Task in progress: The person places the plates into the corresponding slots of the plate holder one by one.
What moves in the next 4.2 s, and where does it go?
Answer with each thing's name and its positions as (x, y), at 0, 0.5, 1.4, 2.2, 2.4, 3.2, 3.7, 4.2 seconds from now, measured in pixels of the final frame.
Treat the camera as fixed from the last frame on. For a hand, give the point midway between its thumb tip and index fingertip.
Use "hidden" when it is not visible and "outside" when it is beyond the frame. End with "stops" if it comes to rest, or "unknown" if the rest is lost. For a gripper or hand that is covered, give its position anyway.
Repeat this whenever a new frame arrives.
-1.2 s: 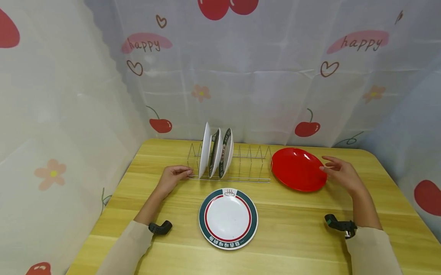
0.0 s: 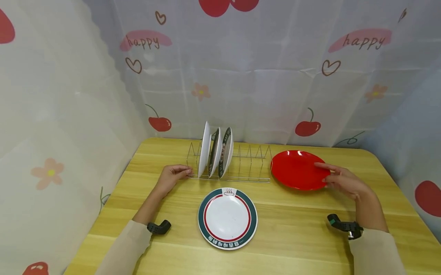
red plate: (300, 170) (302, 168) (307, 164) (310, 155) (309, 153) (299, 149) (282, 148) (260, 146)
right hand: (320, 170) (323, 164) (329, 151) (336, 143) (337, 142) (329, 139) (307, 137) (278, 133)

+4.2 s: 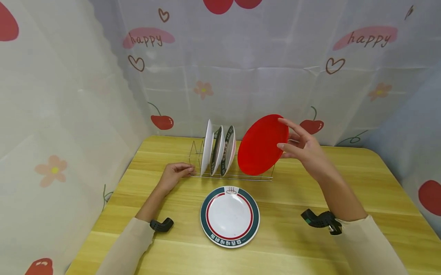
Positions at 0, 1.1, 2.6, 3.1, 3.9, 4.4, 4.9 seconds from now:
red plate: (263, 145) (244, 142) (240, 149) stops
white plate with teal rim and red ring: (230, 216) (230, 216) (230, 216) (230, 216) (230, 216) (236, 217) (246, 215)
right hand: (281, 132) (251, 130) (255, 154) (258, 185) (250, 205) (254, 204) (259, 195)

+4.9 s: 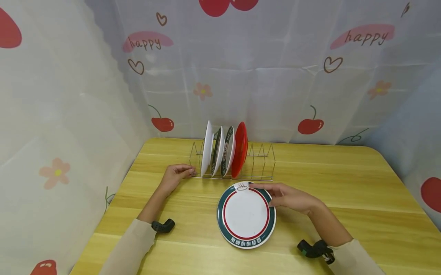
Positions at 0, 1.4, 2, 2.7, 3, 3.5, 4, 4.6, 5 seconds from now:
white plate with teal rim and red ring: (247, 215) (269, 198) (281, 184) (289, 158) (288, 149) (278, 146) (269, 146) (260, 148) (257, 147)
right hand: (259, 194) (284, 175) (302, 162) (316, 143) (314, 133) (300, 129) (286, 128) (273, 130) (270, 128)

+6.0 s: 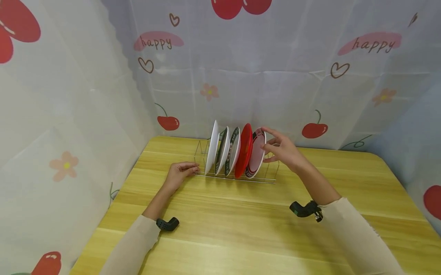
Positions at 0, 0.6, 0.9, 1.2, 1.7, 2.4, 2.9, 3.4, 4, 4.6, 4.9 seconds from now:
red plate: (244, 151) (244, 151) (244, 151) (244, 151) (244, 151) (246, 150) (253, 151) (255, 152) (255, 152) (260, 148) (261, 145)
white plate with teal rim and red ring: (256, 153) (255, 153) (255, 153) (255, 153) (255, 153) (257, 153) (263, 152) (266, 152) (266, 152) (270, 148) (273, 144)
wire plate rack: (236, 164) (236, 164) (236, 164) (236, 164) (236, 164) (238, 164) (241, 167) (244, 169) (244, 169) (244, 172) (245, 176)
left hand: (199, 167) (199, 167) (199, 167) (199, 167) (200, 167) (201, 169) (207, 178) (203, 173) (199, 154) (200, 161) (205, 170)
right hand: (263, 137) (262, 138) (267, 146) (283, 147) (282, 161) (275, 166) (280, 162) (288, 154) (274, 163) (277, 158) (281, 155)

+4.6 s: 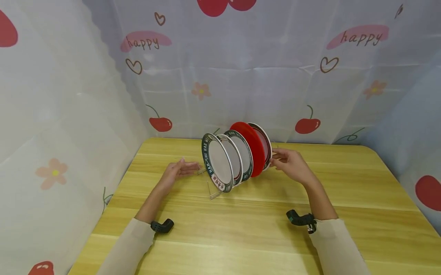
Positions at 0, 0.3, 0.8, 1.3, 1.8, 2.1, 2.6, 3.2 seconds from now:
red plate: (253, 146) (254, 143) (253, 139) (253, 139) (253, 138) (248, 136) (242, 136) hidden
white plate with teal rim and red ring: (263, 146) (266, 141) (265, 135) (265, 135) (265, 135) (259, 131) (244, 126) hidden
wire plate rack: (238, 170) (239, 175) (238, 177) (238, 177) (239, 178) (238, 181) (239, 183) hidden
left hand: (193, 161) (199, 171) (193, 162) (204, 136) (212, 143) (213, 150) (214, 157) unknown
right hand: (271, 155) (274, 152) (282, 143) (274, 158) (271, 160) (273, 157) (271, 154) unknown

